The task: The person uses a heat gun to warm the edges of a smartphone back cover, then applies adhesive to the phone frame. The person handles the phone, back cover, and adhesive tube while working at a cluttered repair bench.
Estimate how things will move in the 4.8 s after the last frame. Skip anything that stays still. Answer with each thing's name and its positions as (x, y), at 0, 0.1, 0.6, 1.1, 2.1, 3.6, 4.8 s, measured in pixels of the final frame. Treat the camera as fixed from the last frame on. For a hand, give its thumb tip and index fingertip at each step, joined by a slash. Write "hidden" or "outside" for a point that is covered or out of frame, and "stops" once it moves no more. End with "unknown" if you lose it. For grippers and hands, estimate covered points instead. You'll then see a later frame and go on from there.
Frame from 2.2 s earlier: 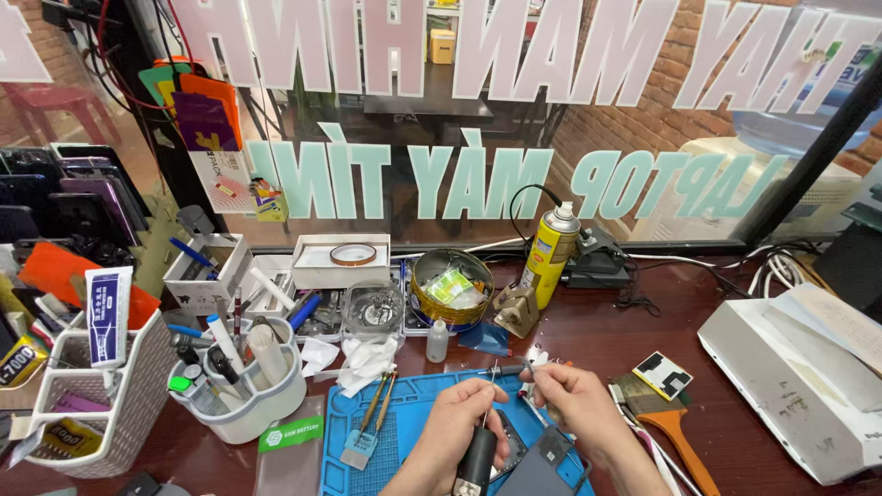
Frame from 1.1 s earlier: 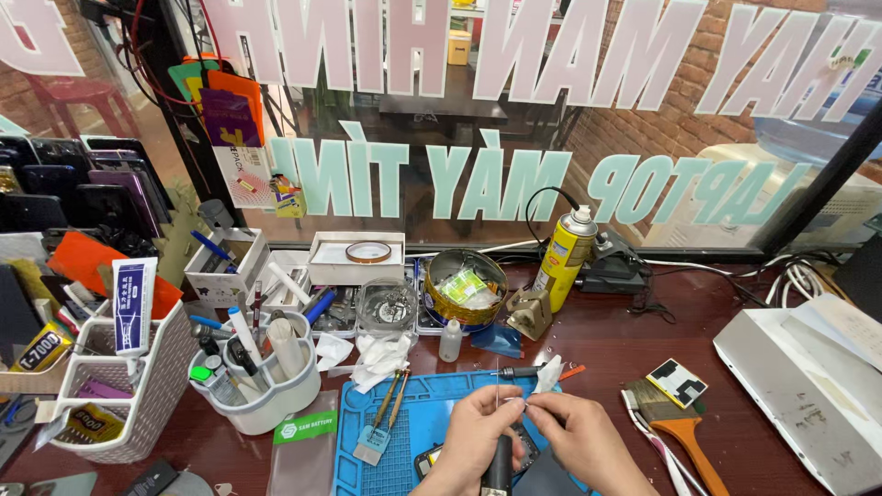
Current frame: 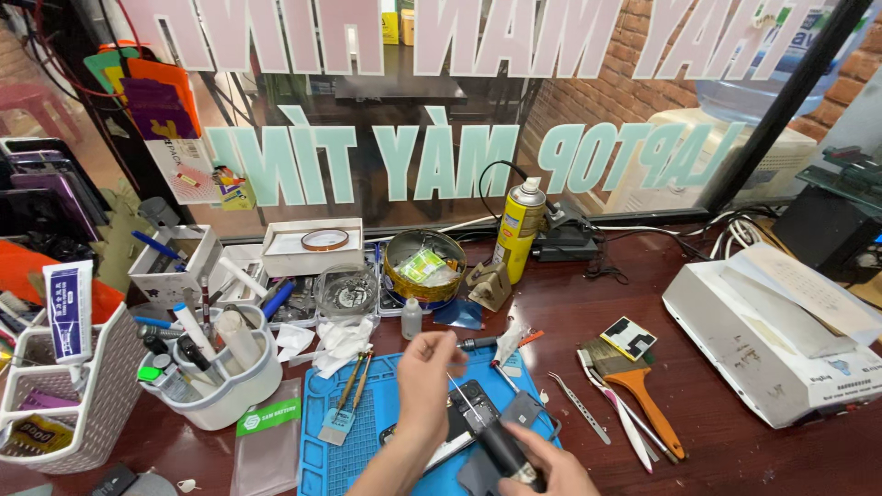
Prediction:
black rotary tool with thin metal tip: (502, 448) (539, 440) (574, 431) (579, 429) (594, 428) (497, 448) (499, 455)
gray phone back cover: (507, 438) (507, 438) (507, 438) (507, 438) (535, 447) (374, 337) (387, 341)
left hand: (455, 339)/(459, 343) (460, 319)/(465, 319) (518, 360)/(532, 354) (525, 353)/(531, 344) (533, 426)/(523, 396) (385, 328)/(428, 326) (382, 332)/(432, 327)
right hand: (504, 482)/(502, 422) (543, 468)/(541, 425) (574, 435)/(575, 420) (587, 425)/(575, 416) (577, 431)/(589, 416) (500, 441)/(498, 424) (502, 438)/(488, 415)

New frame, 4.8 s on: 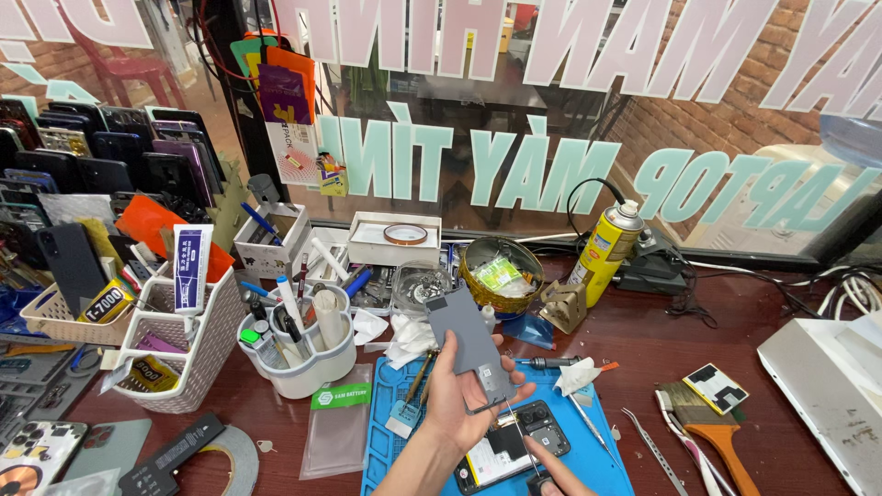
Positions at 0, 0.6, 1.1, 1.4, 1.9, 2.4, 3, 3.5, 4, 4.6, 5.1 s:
black rotary tool with thin metal tip: (540, 482) (539, 484) (536, 486) (534, 489) (526, 490) (552, 476) (575, 465) (577, 448) (559, 473) (554, 470) (550, 467)
gray phone back cover: (469, 347) (466, 347) (469, 349) (470, 348) (468, 348) (485, 354) (483, 353) (496, 355) stops
left hand: (448, 335)/(498, 339) (447, 333)/(496, 335) (447, 334)/(499, 335) (446, 336)/(497, 335) (446, 337)/(496, 332) (466, 336)/(516, 344) (490, 350)/(507, 340) (499, 359)/(524, 365) (487, 360)/(515, 360) (487, 364)/(514, 361) (490, 362)/(514, 354)
right hand: (547, 466)/(532, 439) (545, 468)/(529, 441) (542, 475)/(527, 446) (542, 475)/(525, 440) (532, 480)/(515, 446) (563, 466)/(545, 423) (578, 427)/(556, 395) (576, 426)/(572, 392) (557, 462)/(555, 422) stops

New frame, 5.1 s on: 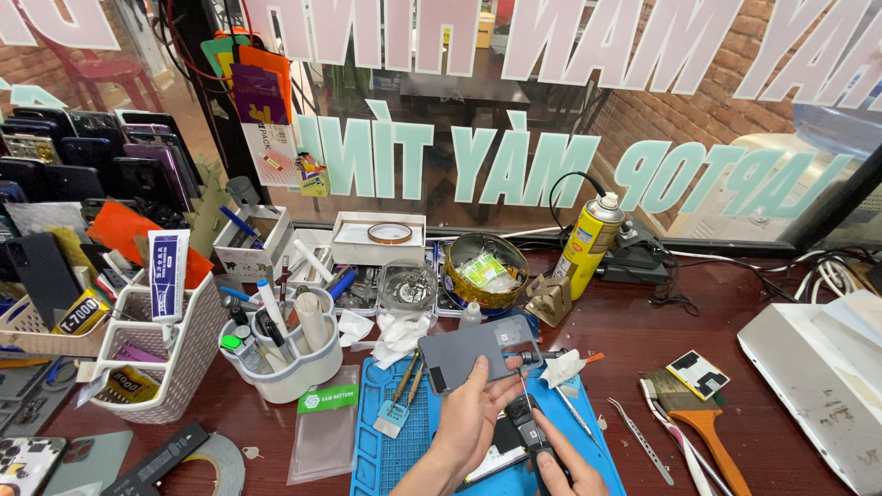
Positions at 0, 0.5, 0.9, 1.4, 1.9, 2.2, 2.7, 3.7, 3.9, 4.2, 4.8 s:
black rotary tool with thin metal tip: (542, 459) (538, 458) (531, 465) (534, 466) (534, 469) (528, 469) (518, 462) (510, 464) (512, 464) (552, 447) (586, 426)
gray phone back cover: (478, 353) (479, 353) (478, 354) (480, 354) (478, 357) (477, 355) (477, 353) (476, 353) (474, 352) (475, 349) (529, 352)
left hand: (478, 358)/(502, 349) (479, 359)/(500, 348) (478, 357)/(505, 350) (480, 359)/(505, 352) (479, 362)/(505, 355) (476, 361)/(504, 355) (476, 357)/(504, 351) (470, 355)/(500, 351) (469, 356)/(498, 352) (470, 353)/(500, 345) (511, 369)/(530, 359)
right hand: (544, 450)/(540, 417) (538, 450)/(535, 413) (531, 456)/(524, 420) (535, 454)/(530, 417) (534, 458)/(527, 422) (528, 457)/(522, 422) (520, 456)/(512, 421) (511, 463)/(500, 426) (514, 454)/(508, 413) (551, 428)/(543, 393) (595, 380)/(582, 357)

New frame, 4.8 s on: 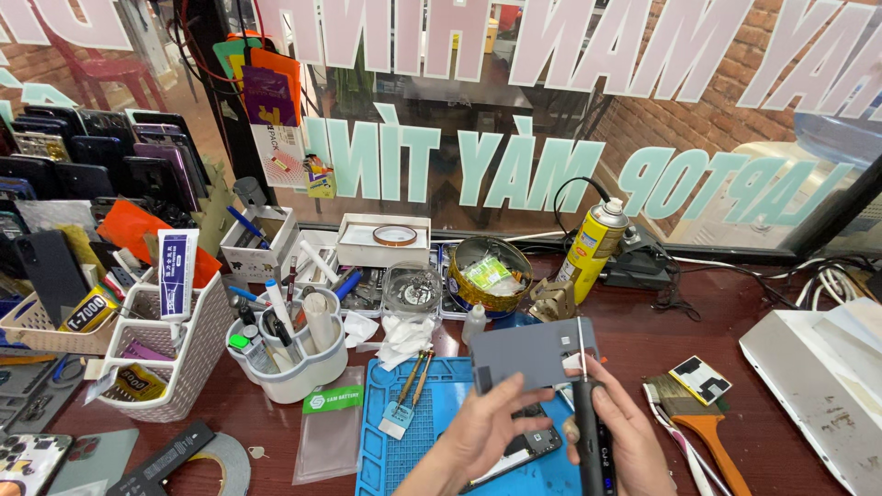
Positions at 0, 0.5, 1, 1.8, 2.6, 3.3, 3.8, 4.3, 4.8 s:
black rotary tool with thin metal tip: (588, 430) (583, 441) (536, 478) (554, 470) (553, 473) stops
gray phone back cover: (532, 355) (524, 353) (518, 346) (489, 338) (481, 335) stops
left hand: (515, 372)/(534, 362) (485, 355)/(507, 351) (480, 353)/(501, 347) (496, 364)/(500, 350) stops
right hand: (598, 384)/(584, 361) (576, 416)/(571, 380) (532, 472)/(519, 433) (547, 458)/(541, 419) (547, 460)/(541, 423) (547, 463)/(542, 425) stops

